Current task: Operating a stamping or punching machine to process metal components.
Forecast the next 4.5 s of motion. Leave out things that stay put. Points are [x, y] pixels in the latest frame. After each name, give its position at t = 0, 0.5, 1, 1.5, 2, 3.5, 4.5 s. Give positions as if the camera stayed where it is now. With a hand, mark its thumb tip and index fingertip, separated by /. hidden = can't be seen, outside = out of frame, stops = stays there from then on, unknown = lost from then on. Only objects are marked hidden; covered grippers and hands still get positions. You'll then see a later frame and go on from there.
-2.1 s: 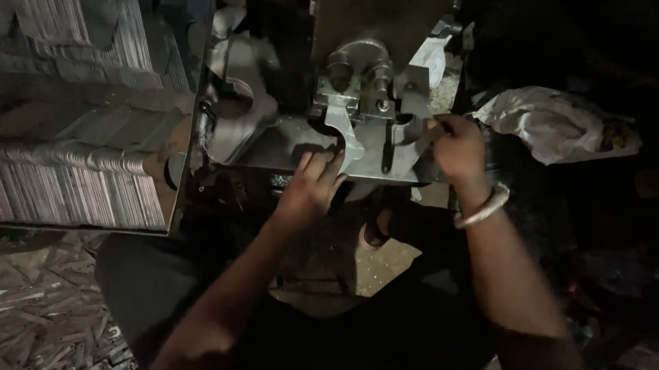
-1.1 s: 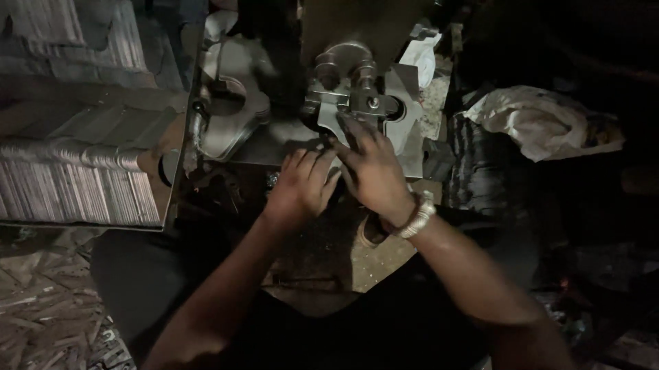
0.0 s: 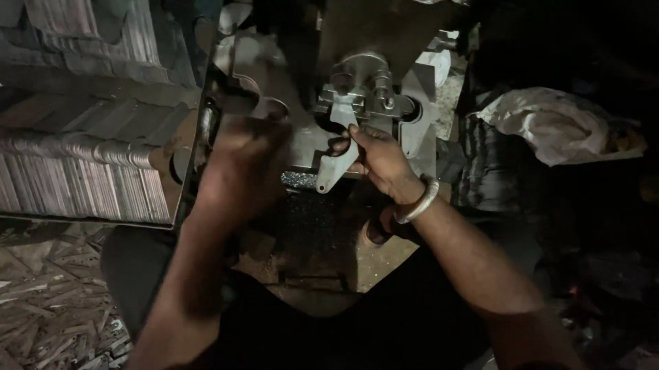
flat notched metal plate: [349, 142] [430, 145] [423, 113] [423, 113] [423, 113] hidden hidden
flat notched metal plate: [290, 121] [357, 141] [355, 139] [351, 140] [348, 141] [426, 113] [426, 118]
flat notched metal plate: hidden [266, 101] [266, 101] [266, 101] [266, 101] [355, 137] [350, 163]
left hand: [281, 156]/[284, 130] [347, 180]/[349, 155] [347, 178]/[350, 151] [347, 183]/[346, 162] [265, 131]/[252, 107] [350, 175]/[350, 151] [267, 137]/[264, 125]
right hand: [355, 127]/[344, 136] [434, 128]/[434, 126] [422, 114]/[432, 98] [356, 179]/[344, 146] [354, 131]/[344, 144] [432, 101]/[436, 95] [354, 149]/[345, 164]

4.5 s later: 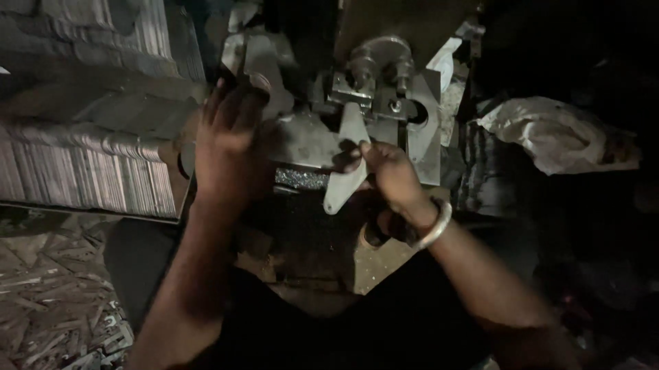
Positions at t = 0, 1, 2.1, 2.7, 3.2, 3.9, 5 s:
flat notched metal plate: [355, 157] [366, 153] [433, 114] [433, 114] [433, 114] hidden hidden
flat notched metal plate: [276, 95] [349, 144] [359, 141] [357, 144] [353, 139] [424, 134] [430, 110]
flat notched metal plate: hidden [274, 93] [274, 93] [274, 93] [274, 93] [327, 128] [363, 137]
left hand: [277, 127]/[274, 115] [334, 175]/[338, 153] [356, 175]/[357, 149] [276, 127]/[271, 105] [265, 124]/[259, 101] [308, 166]/[316, 143] [357, 170]/[359, 149]
right hand: [361, 143]/[351, 158] [381, 145]/[374, 147] [377, 165]/[368, 135] [363, 133]/[352, 146] [359, 124]/[348, 133] [430, 133]/[420, 137] [437, 122]/[435, 109]

